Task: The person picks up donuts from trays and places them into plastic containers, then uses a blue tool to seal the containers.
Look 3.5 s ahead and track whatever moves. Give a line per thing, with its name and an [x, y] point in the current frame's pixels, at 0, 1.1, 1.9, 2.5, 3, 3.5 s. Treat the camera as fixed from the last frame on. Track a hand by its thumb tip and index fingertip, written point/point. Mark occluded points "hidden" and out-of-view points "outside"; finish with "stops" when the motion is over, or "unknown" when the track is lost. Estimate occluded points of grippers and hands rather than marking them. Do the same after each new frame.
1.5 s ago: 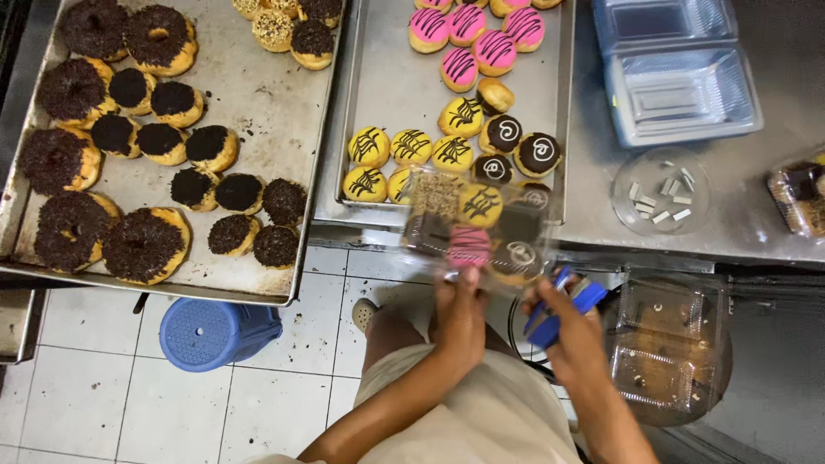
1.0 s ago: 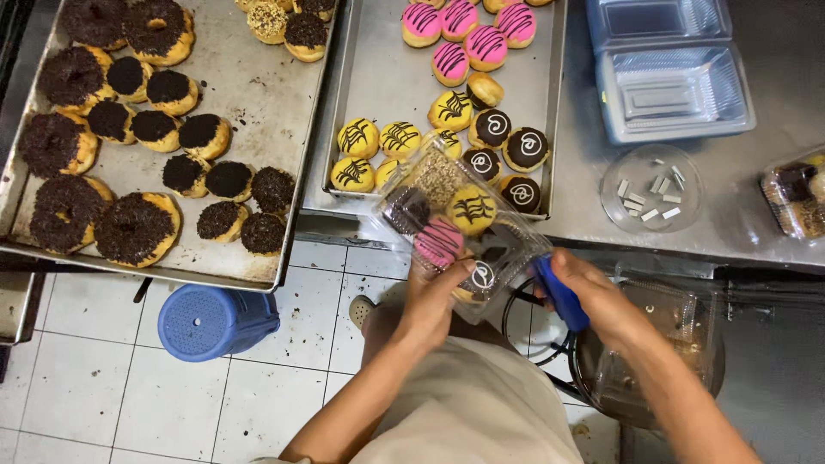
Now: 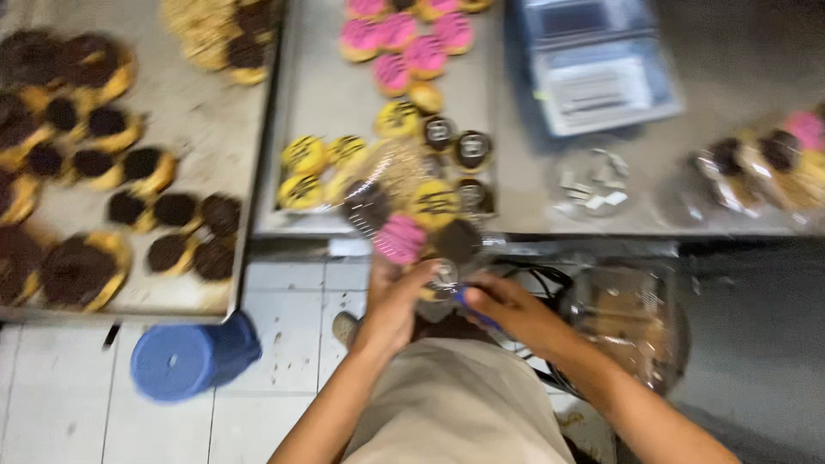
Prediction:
clear plastic box of assorted donuts: [412, 222] [485, 270] [387, 184] [387, 196] [379, 207] [382, 158]
blue stapler: [474, 307] [602, 196] [485, 293] [468, 291] [439, 330] [500, 155]
left hand: [443, 268]/[423, 245] [354, 288]/[442, 269] [426, 274]/[371, 227] [428, 283]/[366, 242] [424, 282]/[354, 266] [434, 215]/[352, 203]
right hand: [461, 294]/[454, 294] [554, 217]/[532, 178] [490, 269]/[466, 265] [468, 269]/[452, 266] [425, 302]/[408, 288] [492, 173]/[515, 147]

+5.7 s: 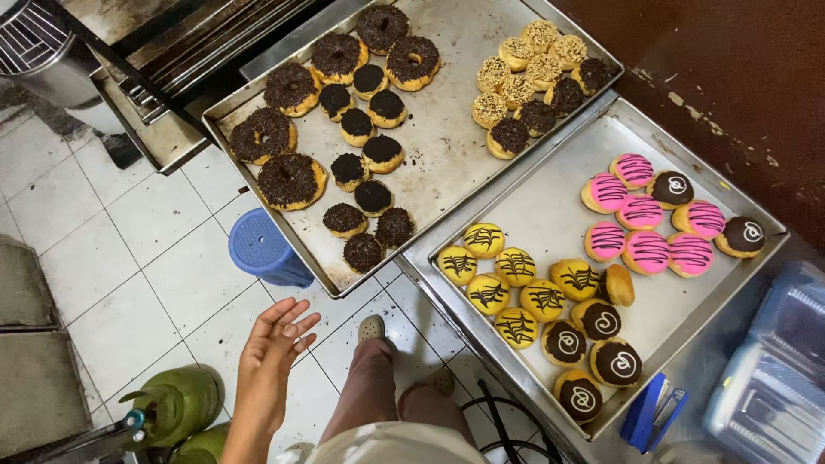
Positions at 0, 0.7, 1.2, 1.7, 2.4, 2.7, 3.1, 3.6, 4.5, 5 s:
clear plastic clamshell container: [780, 387] [780, 387] [780, 387] [728, 353] [299, 148] [316, 144] [372, 164] [462, 174] [407, 156] [463, 167]
small chocolate sprinkle donut: [508, 137] [508, 137] [508, 137] [508, 137] [508, 143] [516, 147] [517, 109] [373, 179] [325, 160] [389, 168]
small nut-topped donut: [490, 110] [490, 110] [490, 110] [490, 110] [490, 110] [490, 110] [490, 110] [490, 110] [485, 62] [391, 190]
left hand: [294, 332]/[295, 309] [313, 330]/[312, 305] [425, 324]/[424, 282] outside/[688, 291] [206, 175]/[223, 146] [223, 163]/[242, 135] [281, 138]/[292, 122] [329, 124]/[368, 127] [268, 117]/[296, 105] [338, 115]/[364, 109]

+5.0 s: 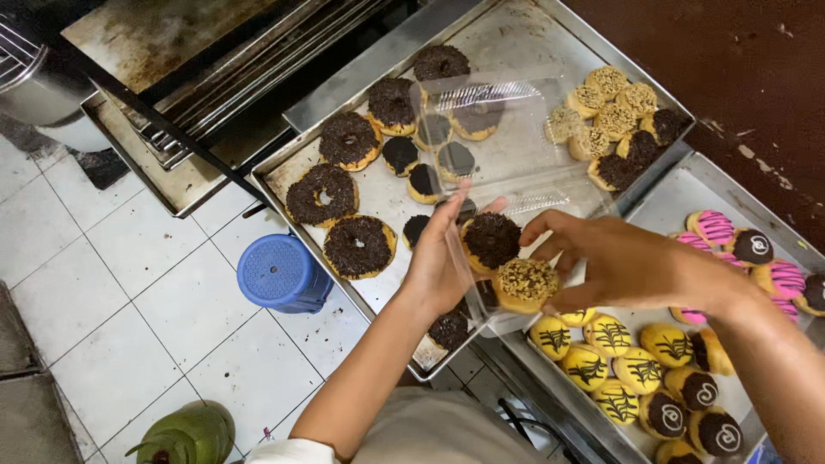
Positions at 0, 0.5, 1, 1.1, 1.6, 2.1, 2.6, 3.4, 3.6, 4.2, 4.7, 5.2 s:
clear plastic clamshell container: [516, 206] [522, 209] [519, 181] [523, 179] [540, 203] [556, 212] [600, 254] [549, 227] [549, 228] [555, 234] [526, 223] [476, 211]
small chocolate sprinkle donut: [491, 241] [494, 237] [491, 217] [494, 215] [506, 219] [506, 236] [565, 272] [504, 246] [502, 247] [516, 257] [489, 247] [443, 236]
small nut-topped donut: [526, 284] [521, 279] [515, 261] [519, 260] [512, 260] [513, 283] [560, 319] [511, 291] [510, 292] [524, 301] [506, 292] [470, 277]
yellow glazed donut with chocolate drizzle: [576, 313] [576, 313] [576, 313] [576, 313] [576, 313] [647, 267] [623, 273] [558, 236] [556, 238] [570, 245] [544, 224] [491, 200]
pink glazed donut with chocolate stripes: [690, 244] [690, 244] [690, 244] [690, 244] [690, 244] [690, 244] [690, 244] [679, 253] [674, 256] [650, 298] [569, 272] [517, 241]
left hand: [460, 199]/[468, 180] [464, 206]/[474, 185] [458, 189]/[471, 170] [458, 184]/[471, 167] [455, 192]/[484, 189] [465, 212]/[492, 198] [531, 238]/[548, 225] [470, 226]/[489, 209] [468, 230]/[488, 212] [481, 238]/[497, 211] [447, 233]/[471, 209] [401, 225]/[422, 188]
right hand: [549, 312]/[527, 259] [536, 308]/[529, 258] [521, 293]/[526, 244] [531, 282]/[531, 234] [635, 305]/[646, 264] [646, 300]/[699, 258] [615, 318]/[649, 216] [659, 270]/[707, 258] [656, 270]/[695, 255] [661, 352]/[651, 284] [580, 308]/[589, 254] [487, 258]/[518, 169]

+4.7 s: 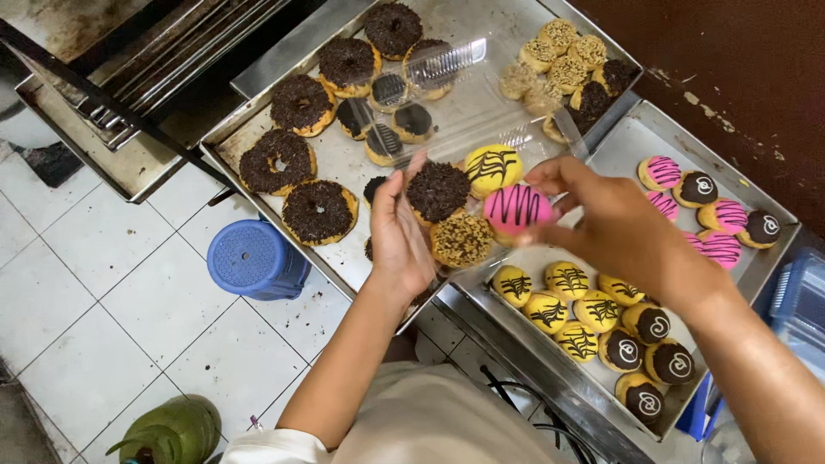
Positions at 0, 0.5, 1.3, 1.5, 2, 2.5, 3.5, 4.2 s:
clear plastic clamshell container: [474, 168] [419, 151] [301, 167] [316, 161] [397, 158] [445, 175] [430, 200] [451, 187]
small chocolate sprinkle donut: [437, 191] [392, 182] [245, 192] [263, 195] [358, 185] [402, 191] [386, 217] [419, 206]
small nut-topped donut: [462, 240] [424, 226] [286, 232] [294, 238] [380, 235] [416, 242] [403, 267] [434, 257]
yellow glazed donut with chocolate drizzle: [492, 169] [438, 147] [285, 150] [306, 159] [402, 159] [457, 173] [436, 198] [468, 188]
pink glazed donut with chocolate stripes: [517, 211] [460, 178] [331, 189] [346, 201] [431, 209] [469, 221] [451, 241] [483, 237]
small black crumb-topped donut: hidden hidden [404, 170] [413, 161] [454, 126] [527, 158] [496, 189] [522, 177]
chocolate glazed donut with white swirl: [697, 188] [697, 188] [697, 188] [697, 188] [697, 188] [697, 188] [697, 188] [601, 210]
left hand: [397, 182]/[423, 161] [348, 175]/[372, 141] [186, 208]/[251, 167] [203, 203]/[278, 168] [327, 186]/[348, 151] [371, 189]/[409, 172] [360, 219]/[383, 189] [394, 209]/[419, 197]
right hand: [527, 243]/[534, 192] [424, 187]/[458, 107] [414, 203]/[427, 141] [423, 198]/[440, 130] [469, 175]/[474, 82] [509, 211]/[530, 93] [689, 221]/[724, 208] [612, 256]/[639, 175]

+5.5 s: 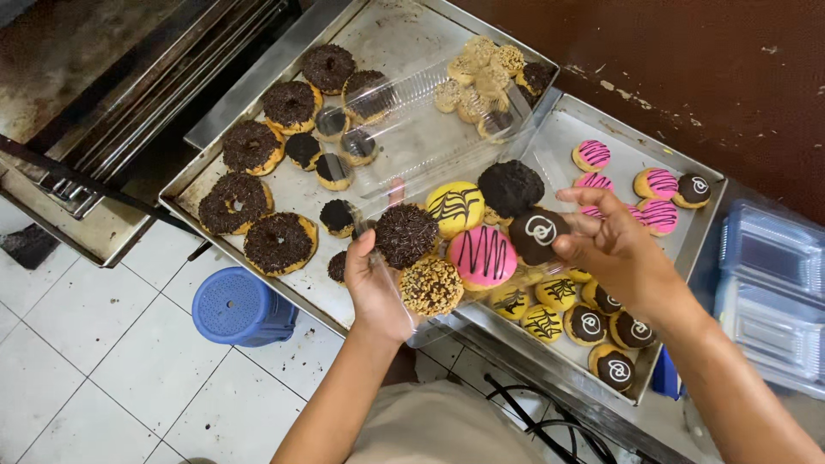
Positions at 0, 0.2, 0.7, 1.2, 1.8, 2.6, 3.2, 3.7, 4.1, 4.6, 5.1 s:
blue stapler: [668, 374] [668, 374] [668, 374] [668, 374] [668, 374] [606, 280] outside [523, 428] [552, 448] outside [599, 445]
clear plastic clamshell container: [458, 213] [476, 243] [516, 308] [528, 327] [517, 334] [517, 337] [521, 340] [524, 339] [520, 343] [505, 351] [500, 355]
small chocolate sprinkle donut: [405, 235] [419, 247] [459, 280] [485, 293] [479, 305] [480, 306] [482, 311] [483, 310] [480, 312] [477, 306] [492, 301]
small nut-topped donut: [431, 286] [431, 303] [462, 337] [474, 334] [471, 342] [472, 343] [475, 350] [477, 350] [472, 352] [458, 341] [457, 326]
yellow glazed donut with chocolate drizzle: [455, 208] [472, 227] [511, 278] [528, 299] [519, 309] [521, 311] [521, 315] [523, 314] [518, 318] [514, 327] [520, 336]
pink glazed donut with chocolate stripes: [482, 256] [491, 282] [518, 331] [522, 341] [514, 348] [516, 350] [519, 355] [522, 355] [516, 357] [496, 361] [488, 361]
small black crumb-topped donut: [511, 188] [535, 218] [565, 282] [572, 317] [559, 324] [562, 326] [563, 330] [565, 326] [561, 330] [550, 355] [546, 380]
chocolate glazed donut with white swirl: [539, 235] [555, 271] [579, 332] [572, 359] [559, 361] [561, 364] [565, 366] [568, 364] [563, 369] [536, 394] [516, 409]
left hand: [376, 240]/[407, 221] [388, 244]/[434, 231] [401, 259]/[481, 261] [473, 380]/[486, 374] [498, 385]/[492, 382] [498, 388]/[493, 381] [503, 393]/[498, 387] [504, 393]/[494, 387] [496, 396]/[487, 391] [510, 382]/[492, 360] [500, 393]/[491, 357]
right hand: [559, 251]/[557, 208] [636, 189]/[542, 198] [585, 316]/[610, 242] [577, 352]/[602, 313] [693, 359]/[728, 349] [596, 298]/[600, 250] [618, 442]/[571, 451] [533, 400]/[516, 406] [584, 418]/[550, 413] [590, 429]/[561, 431] [588, 415]/[575, 428]

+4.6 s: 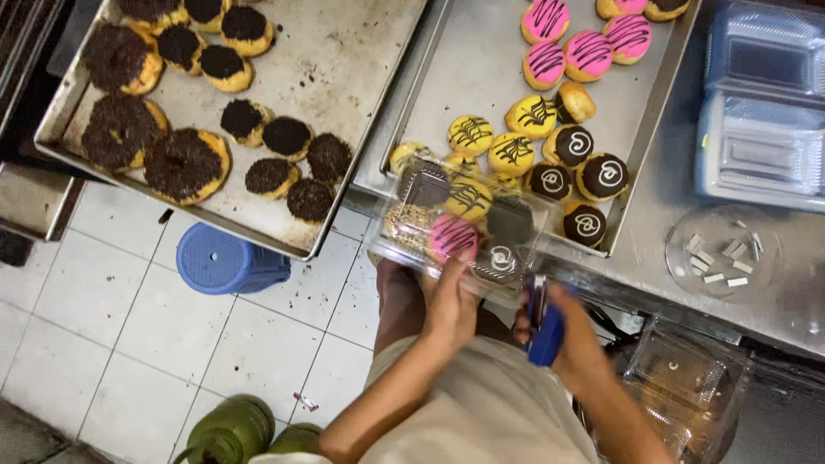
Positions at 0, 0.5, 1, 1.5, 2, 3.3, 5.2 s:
blue stapler: [544, 322] [562, 296] [524, 329] [526, 314] [646, 231] [518, 334] hidden
clear plastic clamshell container: [462, 226] [450, 227] [446, 225] [429, 220] [548, 324] [453, 217] hidden
small chocolate sprinkle donut: [423, 183] [431, 169] [427, 167] [377, 179] [510, 388] [478, 284] hidden
small nut-topped donut: [409, 226] [396, 206] [390, 206] [362, 235] [575, 394] [515, 246] hidden
yellow glazed donut with chocolate drizzle: [468, 197] [468, 202] [464, 201] [435, 190] [507, 329] [437, 241] hidden
pink glazed donut with chocolate stripes: [454, 238] [437, 237] [433, 237] [423, 245] [574, 333] [478, 208] hidden
small black crumb-topped donut: [511, 219] [503, 243] [498, 242] [492, 215] [516, 270] [403, 198] hidden
chocolate glazed donut with white swirl: [499, 262] [474, 278] [472, 279] [478, 266] [576, 273] [444, 162] hidden
left hand: [469, 255]/[451, 239] [453, 265]/[443, 233] [452, 268]/[438, 234] [452, 282]/[425, 242] [453, 354]/[517, 283] [469, 265]/[448, 227] [363, 196]/[372, 168]
right hand: [556, 284]/[529, 293] [549, 268]/[540, 286] [514, 305]/[501, 314] [527, 299]/[508, 278] [604, 264]/[581, 212] [516, 321]/[493, 312] outside

